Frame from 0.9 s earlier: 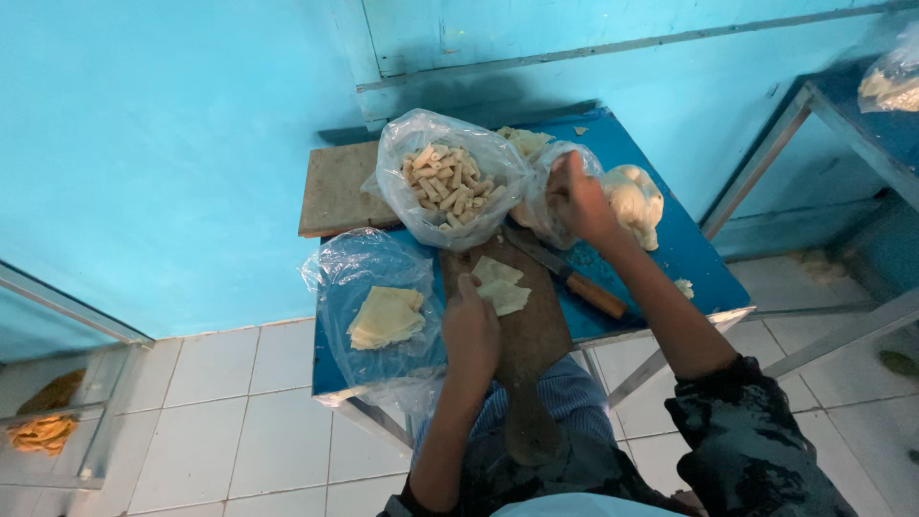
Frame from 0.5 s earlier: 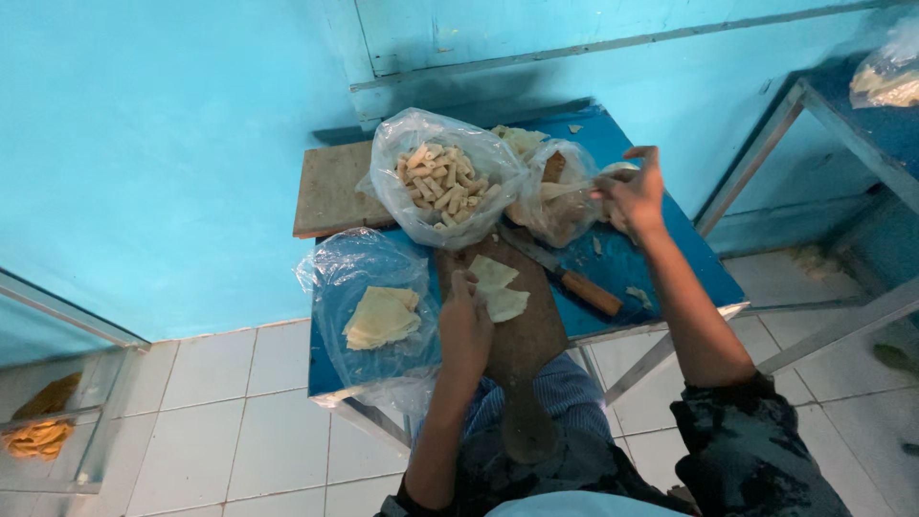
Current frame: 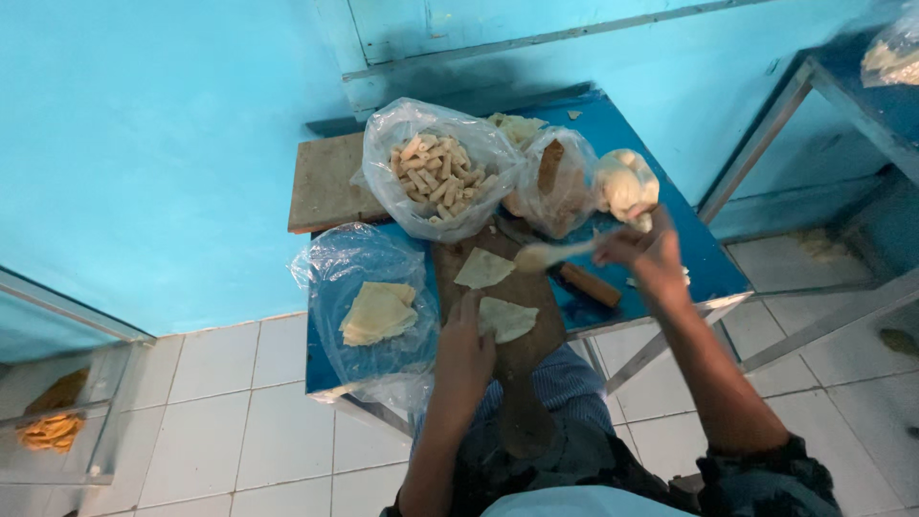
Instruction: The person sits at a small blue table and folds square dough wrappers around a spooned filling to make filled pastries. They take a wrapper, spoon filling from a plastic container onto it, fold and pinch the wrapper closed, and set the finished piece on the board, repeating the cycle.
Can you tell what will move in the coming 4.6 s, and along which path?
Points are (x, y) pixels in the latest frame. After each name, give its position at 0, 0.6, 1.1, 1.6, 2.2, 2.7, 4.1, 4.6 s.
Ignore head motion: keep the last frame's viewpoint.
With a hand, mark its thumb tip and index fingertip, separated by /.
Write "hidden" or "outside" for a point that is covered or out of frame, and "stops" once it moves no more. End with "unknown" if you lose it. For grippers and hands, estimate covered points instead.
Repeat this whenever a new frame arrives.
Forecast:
small white plastic spoon: (554, 253) (515, 316) (580, 226) hidden hidden hidden hidden hidden
pale dough wrapper: (507, 319) (504, 313) (505, 314) (505, 314) (494, 313) (487, 307) (490, 300) (490, 298)
left hand: (486, 332)/(479, 291) (481, 324)/(465, 280) (469, 318)/(466, 281) (486, 320)/(484, 288) (487, 330)/(490, 322) (486, 329)/(486, 319) (491, 322)/(493, 316) (486, 313)/(489, 305)
right hand: (610, 242)/(632, 213) (567, 342)/(570, 331) (613, 248)/(626, 246) (526, 314)/(530, 271) (513, 320)/(521, 276) (500, 337)/(501, 301) (507, 317)/(489, 275) (503, 315)/(485, 286)

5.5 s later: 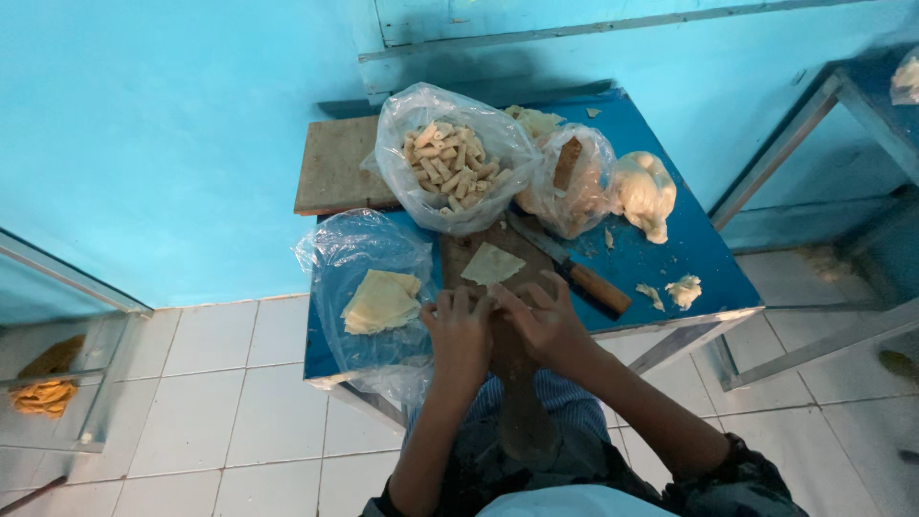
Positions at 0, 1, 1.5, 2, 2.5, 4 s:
pale dough wrapper: (491, 264) (491, 264) (491, 264) (500, 263) (516, 285) (501, 337)
left hand: (482, 319)/(488, 297) (475, 289)/(454, 269) (480, 284)/(463, 271) (477, 260)/(467, 237) (501, 270)/(494, 259) (476, 351)/(471, 331)
right hand: (509, 318)/(496, 283) (514, 236)/(505, 191) (560, 186)/(569, 167) (563, 173)/(573, 137) (563, 178)/(579, 152) (571, 396)/(579, 388)

